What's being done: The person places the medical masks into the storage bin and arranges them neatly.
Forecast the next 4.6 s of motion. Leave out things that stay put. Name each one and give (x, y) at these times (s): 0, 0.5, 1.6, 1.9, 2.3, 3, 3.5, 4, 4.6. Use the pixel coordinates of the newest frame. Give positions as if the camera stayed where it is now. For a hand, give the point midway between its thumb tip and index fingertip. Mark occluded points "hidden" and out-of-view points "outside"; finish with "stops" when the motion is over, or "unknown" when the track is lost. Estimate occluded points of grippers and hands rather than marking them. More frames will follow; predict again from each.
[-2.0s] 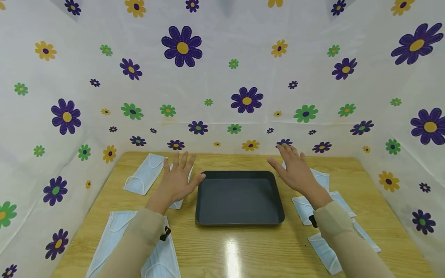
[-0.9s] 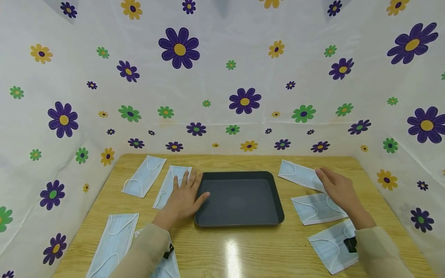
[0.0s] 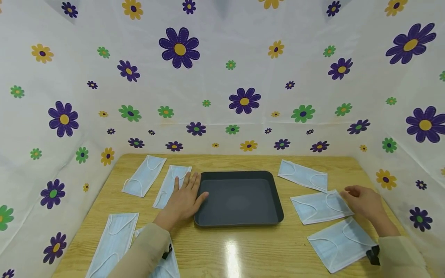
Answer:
light blue medical mask: (322, 207) (321, 206) (323, 203) (324, 203) (322, 200) (321, 193) (309, 186) (285, 189) (271, 194)
right hand: (343, 189) (343, 198) (343, 198) (343, 194) (344, 193) (342, 184) (328, 175) (302, 174) (280, 170)

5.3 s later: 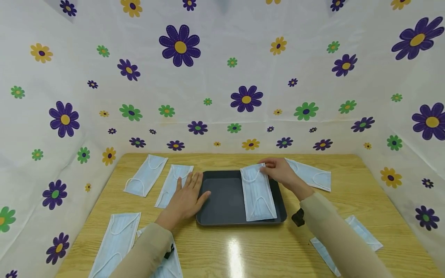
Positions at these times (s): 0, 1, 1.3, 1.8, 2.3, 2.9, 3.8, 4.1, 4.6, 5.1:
light blue medical mask: (258, 192) (240, 198) (238, 198) (235, 198) (237, 199) stops
right hand: (259, 166) (229, 173) (224, 176) (220, 179) (238, 179) (254, 191) (253, 184) (260, 177) (291, 170) (317, 172)

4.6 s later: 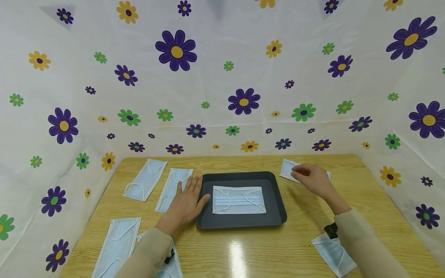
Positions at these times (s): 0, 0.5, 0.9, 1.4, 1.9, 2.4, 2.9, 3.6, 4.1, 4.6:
light blue medical mask: (302, 174) (302, 174) (302, 174) (306, 175) (305, 175) (305, 174) (305, 176) (301, 182) (298, 184) (302, 186)
right hand: (290, 171) (316, 172) (329, 177) (332, 181) (329, 182) (329, 180) (329, 178) (325, 182) (317, 183) (317, 183)

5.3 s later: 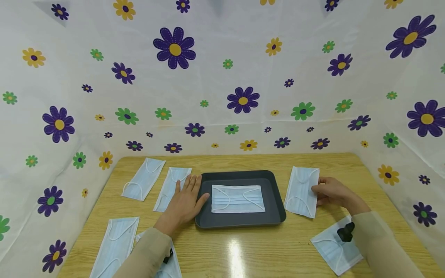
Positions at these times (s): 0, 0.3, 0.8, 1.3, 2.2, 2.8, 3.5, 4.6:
light blue medical mask: (302, 192) (301, 194) (299, 191) (296, 197) (299, 195) (304, 199) (302, 189) (302, 176)
right hand: (308, 187) (306, 181) (305, 178) (305, 182) (311, 177) (312, 179) (314, 178) (318, 168)

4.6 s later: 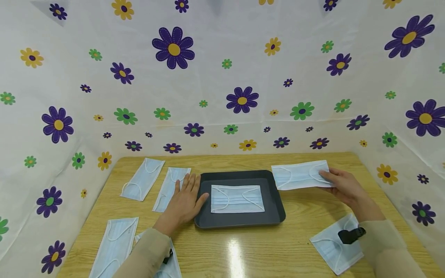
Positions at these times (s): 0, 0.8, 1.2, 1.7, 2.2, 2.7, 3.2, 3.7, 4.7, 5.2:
light blue medical mask: (302, 175) (267, 180) (251, 185) (242, 190) (236, 193) (235, 192) (236, 195) stops
right hand: (317, 168) (282, 171) (266, 175) (257, 179) (251, 182) (249, 180) (250, 185) (256, 186) (251, 184) (256, 183)

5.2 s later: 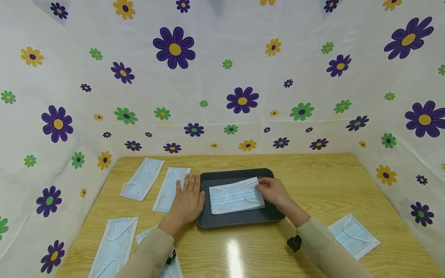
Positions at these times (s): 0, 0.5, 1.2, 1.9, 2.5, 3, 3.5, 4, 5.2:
light blue medical mask: (350, 239) (350, 239) (350, 239) (350, 239) (350, 239) (350, 239) (350, 239) (350, 239) (340, 236)
right hand: (256, 183) (259, 184) (256, 187) (284, 186) (311, 191) (326, 196) (348, 203) (355, 208) (355, 220)

